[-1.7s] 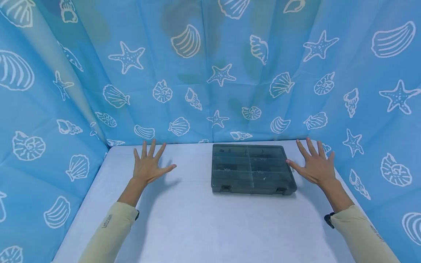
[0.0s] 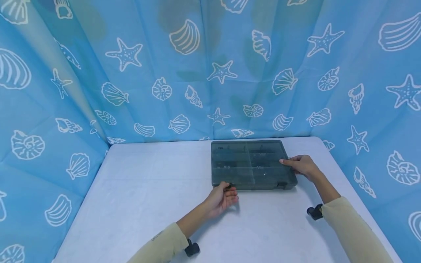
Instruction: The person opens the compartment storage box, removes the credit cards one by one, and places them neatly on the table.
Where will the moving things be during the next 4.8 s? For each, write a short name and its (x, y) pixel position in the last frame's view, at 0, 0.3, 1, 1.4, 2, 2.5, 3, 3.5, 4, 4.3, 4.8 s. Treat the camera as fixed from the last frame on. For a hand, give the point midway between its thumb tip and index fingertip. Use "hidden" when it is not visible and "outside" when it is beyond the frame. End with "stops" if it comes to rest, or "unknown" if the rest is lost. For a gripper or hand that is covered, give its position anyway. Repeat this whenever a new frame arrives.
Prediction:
left hand: (235, 184) (235, 184) (236, 190) (235, 187) (281, 189) (286, 184) (286, 189) (235, 163) (215, 165) (215, 161) (213, 126)
right hand: (287, 159) (286, 160) (286, 159) (287, 159) (287, 159) (287, 160) (288, 160) (293, 164) (292, 171) (295, 165) (301, 123)

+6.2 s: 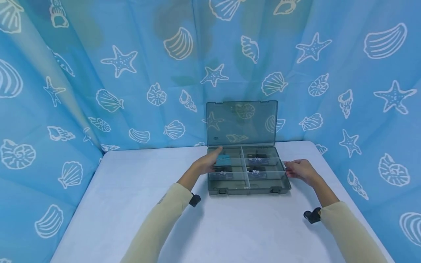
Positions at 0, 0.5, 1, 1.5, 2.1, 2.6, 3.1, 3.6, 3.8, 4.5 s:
black VIP card: (222, 172) (229, 171) (233, 171) (234, 172) (205, 153) (186, 160) (186, 163) stops
left hand: (222, 150) (229, 150) (226, 158) (230, 167) (202, 145) (182, 153) (182, 156) (185, 160) (185, 160) (187, 154)

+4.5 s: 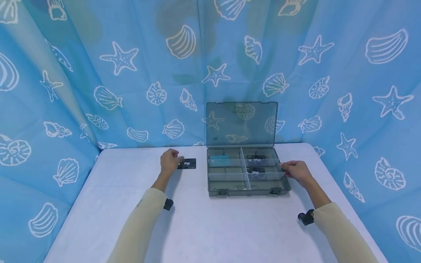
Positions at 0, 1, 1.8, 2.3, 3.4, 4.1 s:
teal VIP card: (220, 161) (220, 161) (235, 157) (230, 152) (184, 174) (186, 174)
left hand: (186, 153) (219, 139) (231, 150) (226, 148) (179, 170) (181, 169)

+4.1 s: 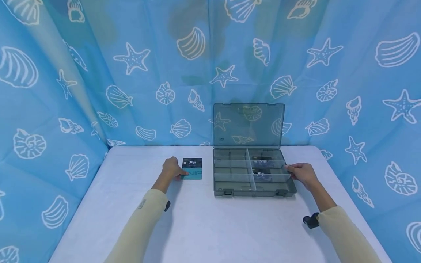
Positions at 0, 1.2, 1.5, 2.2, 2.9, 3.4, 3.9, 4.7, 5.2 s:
black VIP card: (262, 175) (262, 175) (262, 175) (272, 173) (276, 169) (258, 161) (207, 177) (191, 188) (191, 187)
left hand: (187, 168) (260, 151) (263, 150) (260, 154) (273, 167) (252, 158) (201, 173) (186, 185) (186, 184)

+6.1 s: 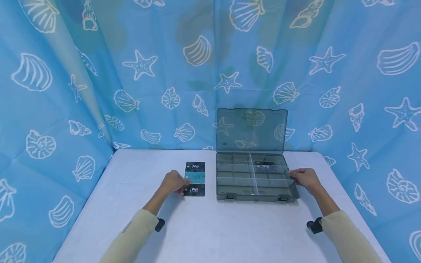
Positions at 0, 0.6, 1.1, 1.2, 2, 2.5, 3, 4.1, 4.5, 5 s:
gray translucent compartment storage box: (255, 172) (255, 175) (256, 180) stops
black VIP card: (264, 166) (264, 166) (264, 166) (264, 166) (277, 171) (278, 169) (278, 169) (231, 157) (198, 185) (194, 206)
left hand: (192, 177) (222, 177) (248, 161) (256, 156) (262, 155) (261, 153) (273, 165) (222, 157) (192, 182) (188, 201)
right hand: (291, 171) (292, 175) (293, 181) stops

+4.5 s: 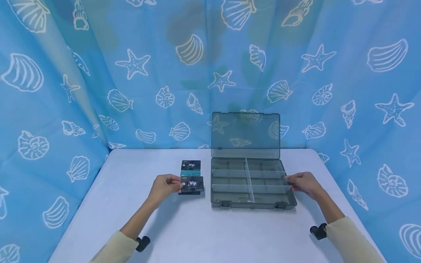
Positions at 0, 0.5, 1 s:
black VIP card: (192, 183) (188, 204) hidden
left hand: (187, 180) (184, 199) unknown

